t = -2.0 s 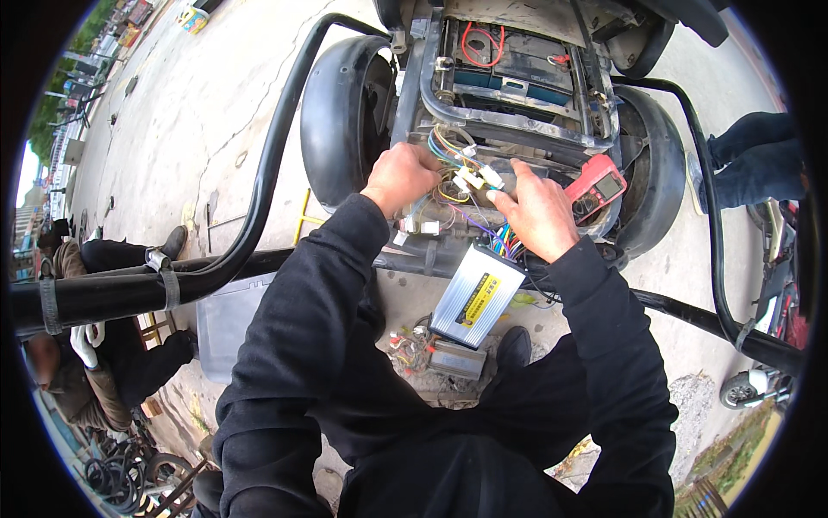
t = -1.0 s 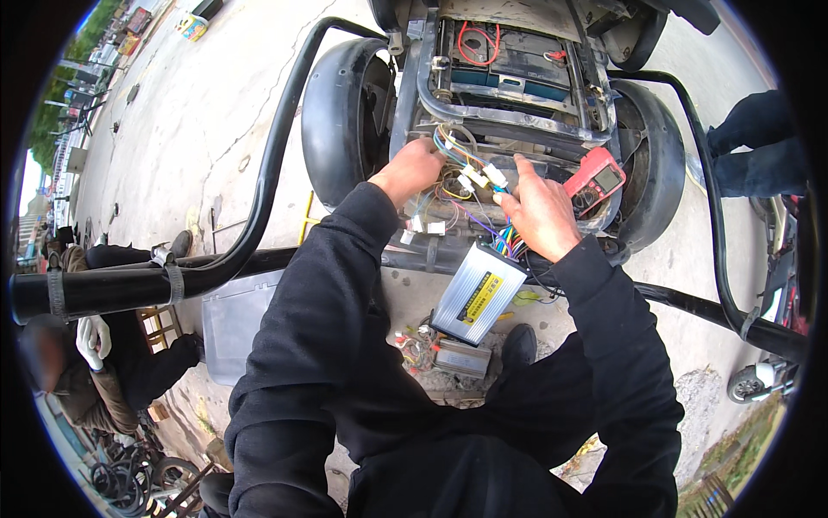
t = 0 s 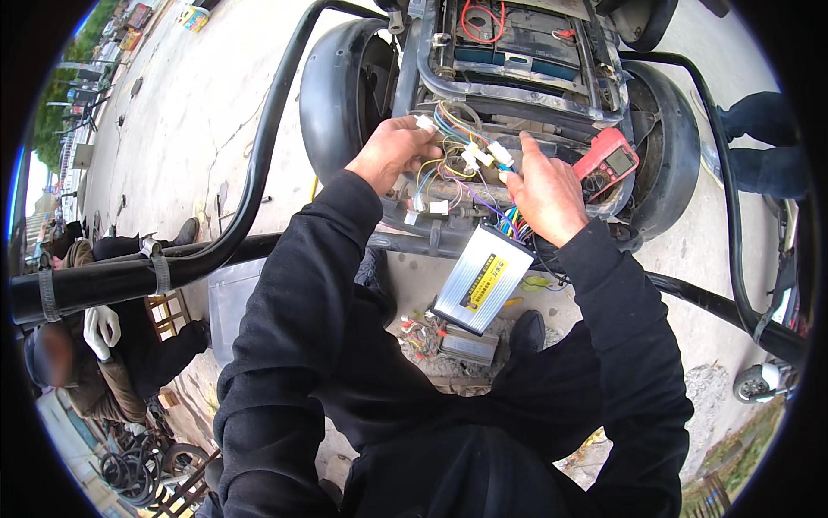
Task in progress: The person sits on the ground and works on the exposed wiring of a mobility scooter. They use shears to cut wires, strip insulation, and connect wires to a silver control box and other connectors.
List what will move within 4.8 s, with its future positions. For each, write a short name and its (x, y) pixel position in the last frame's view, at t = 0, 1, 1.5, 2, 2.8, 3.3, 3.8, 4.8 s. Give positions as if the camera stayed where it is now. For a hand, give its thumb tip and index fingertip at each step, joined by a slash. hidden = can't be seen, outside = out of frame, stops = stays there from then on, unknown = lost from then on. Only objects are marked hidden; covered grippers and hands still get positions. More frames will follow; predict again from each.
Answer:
silver control box with yellow label: (483, 278) (486, 277) (490, 270) (490, 271) (486, 284) hidden hidden (445, 298)
scooter wire bundle with white connectors: (459, 145) (459, 145) (462, 136) (463, 138) (443, 147) (429, 153) (427, 159) (427, 168)
left hand: (432, 128)/(438, 132) (438, 131)/(439, 136) (461, 166)/(445, 151) (464, 173)/(450, 159) (443, 196)/(445, 169) (421, 209)/(420, 189) (416, 211)/(411, 201) (423, 206)/(432, 211)
right hand: (508, 176)/(527, 140) (510, 171)/(532, 138) (507, 161)/(532, 137) (505, 162)/(530, 133) (483, 183)/(508, 127) (443, 239)/(452, 179) (431, 249)/(433, 195) (442, 233)/(457, 210)

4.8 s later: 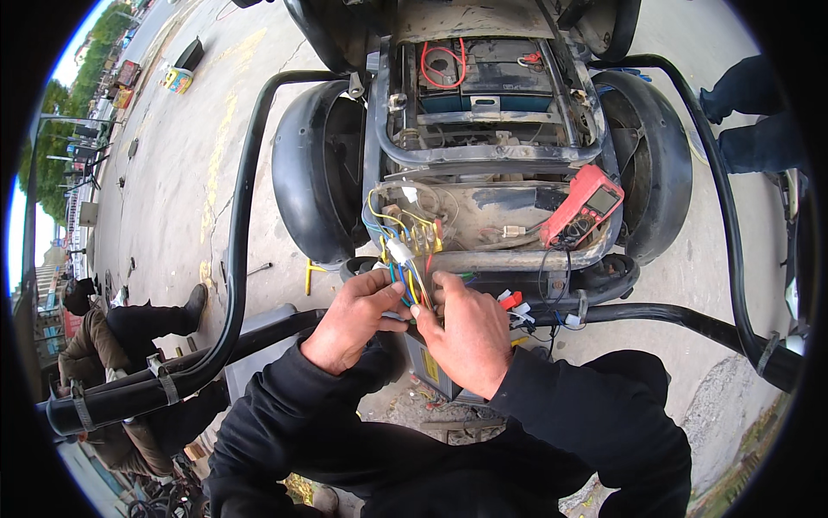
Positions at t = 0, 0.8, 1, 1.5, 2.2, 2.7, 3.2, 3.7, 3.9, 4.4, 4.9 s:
silver control box with yellow label: (433, 369) (514, 332) (537, 308) (548, 315) (529, 311) (531, 305) (532, 304) (532, 302) (531, 298) (531, 298) (527, 303)
scooter wire bundle with white connectors: (401, 243) (429, 214) (444, 206) (444, 209) (440, 206) (439, 207) (439, 207) (442, 206) (440, 207) (444, 205) (447, 200)
left hand: (401, 283)/(412, 285) (496, 316)/(485, 260) (529, 319)/(503, 251) (532, 318)/(512, 246) (476, 316)/(475, 291) (416, 270)/(408, 253) (411, 276)/(419, 262) (371, 249)/(376, 238) (394, 279)/(398, 268) (386, 280)/(394, 272) (440, 231)/(435, 232)
right hand: (423, 309)/(437, 282) (496, 240)/(497, 239) (522, 225)/(524, 222) (521, 226)/(522, 220) (509, 226)/(516, 213) (516, 216)/(522, 209) (519, 213)/(523, 204) (522, 210)/(527, 201) (525, 206)/(530, 196) (527, 203)/(531, 194) (523, 211)/(526, 202)

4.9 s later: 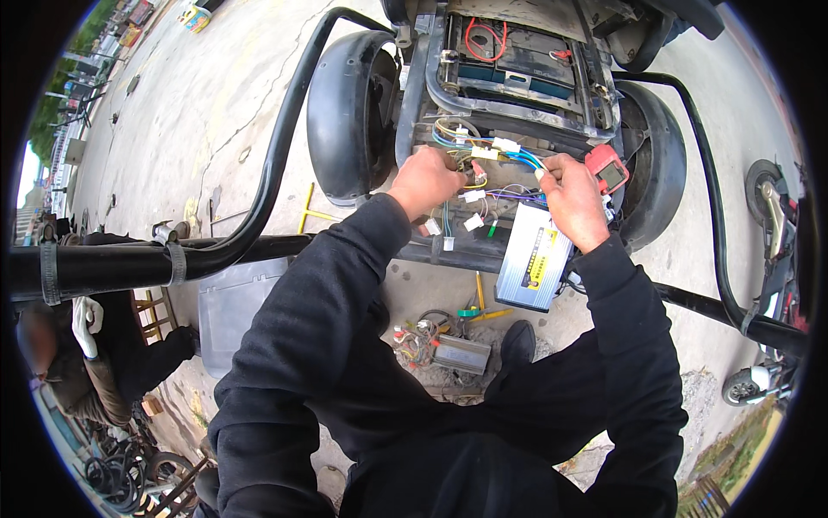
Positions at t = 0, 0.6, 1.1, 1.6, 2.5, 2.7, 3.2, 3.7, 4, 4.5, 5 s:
left hand: (462, 178)/(455, 181) (451, 174)/(454, 178) (460, 171)/(462, 170) (462, 174)/(467, 173) (454, 163)/(462, 163) (454, 164)/(461, 170) (445, 182)/(454, 182) (451, 175)/(468, 172) (443, 177)/(461, 174) (454, 169)/(463, 170) (452, 165)/(461, 165)

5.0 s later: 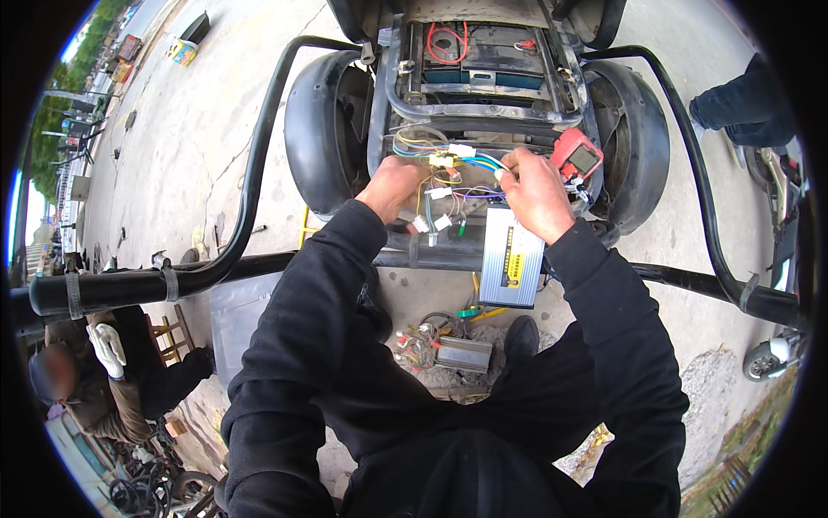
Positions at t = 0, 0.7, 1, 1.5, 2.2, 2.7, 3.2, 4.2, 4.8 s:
silver control box with yellow label: (511, 258) (511, 257) (511, 255) (512, 257) (516, 250) (518, 239) (511, 270) stops
old grey controller with tangled wires: (453, 354) (453, 354) (453, 354) (453, 354) (453, 354) (453, 354) (453, 354) (430, 344) (464, 343)
scooter wire bundle with white connectors: (436, 157) (435, 157) (434, 156) (435, 157) (433, 159) (424, 161) (427, 209) (416, 197) (421, 198)
left hand: (427, 171)/(436, 169) (417, 180)/(409, 188) (416, 180)/(413, 187) (422, 174)/(427, 177) (420, 169)/(414, 183) (378, 161)/(384, 165) (410, 217)/(423, 208) (425, 224)/(427, 209) (412, 243)/(405, 200)
right hand: (502, 174)/(505, 170) (503, 172)/(506, 170) (500, 172)/(504, 168) (502, 173)/(506, 168) (500, 167)/(504, 160) (499, 160)/(504, 151) (490, 320)/(490, 299) (426, 338)/(429, 334) (454, 322)/(451, 318)

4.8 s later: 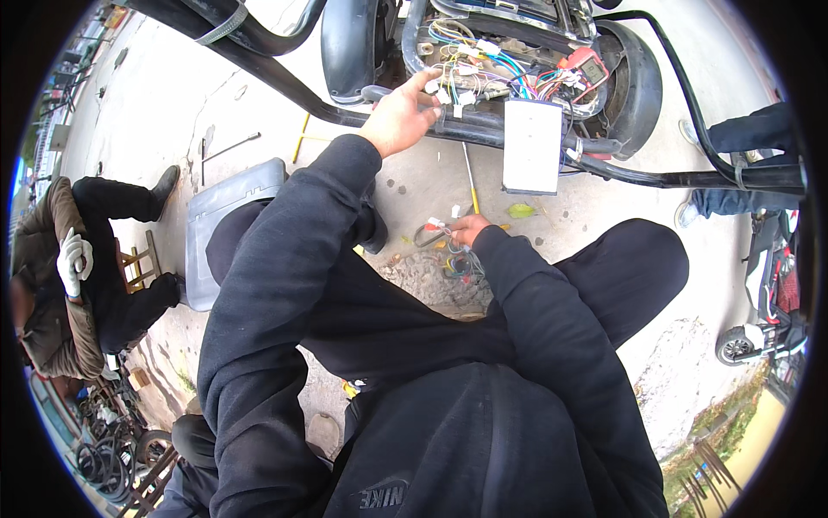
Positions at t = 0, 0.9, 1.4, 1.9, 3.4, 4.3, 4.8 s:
old grey controller with tangled wires: (459, 259) (434, 239) (437, 234) (430, 231) (417, 224) stops
left hand: (438, 111)/(436, 74) (385, 195)/(400, 184) (379, 186)/(392, 176) (391, 251)/(391, 193) (389, 210)/(395, 190) (388, 208)/(389, 194) (399, 212)/(397, 192)
right hand: (451, 235)/(447, 232) (462, 200)/(447, 194) (462, 192)/(449, 188) (451, 182)/(437, 179) (444, 186)/(440, 185) (449, 187)/(441, 193) (435, 206)/(450, 180)

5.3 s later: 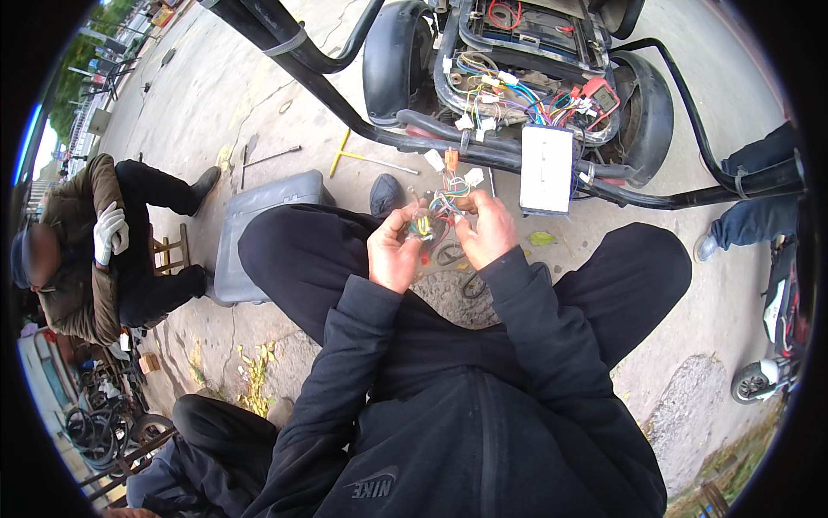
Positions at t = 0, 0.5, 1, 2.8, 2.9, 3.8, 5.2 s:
old grey controller with tangled wires: (437, 220) (436, 219) (452, 242) (446, 251) (446, 251) (451, 240) (459, 238)
dark metal shears: (474, 285) (474, 285) (474, 285) hidden hidden hidden (543, 277)
left hand: (423, 228)/(425, 208) (420, 222)/(425, 207) (423, 252)/(438, 250) (427, 237)/(432, 241) (428, 239)/(431, 244) (428, 224)/(421, 229) (442, 234)/(449, 226)
right hand: (461, 218)/(464, 203) (454, 230)/(449, 202) (459, 241)/(450, 225) (459, 273)/(466, 275) (460, 270)/(467, 273) (503, 263)/(505, 265) (537, 270)/(508, 247)

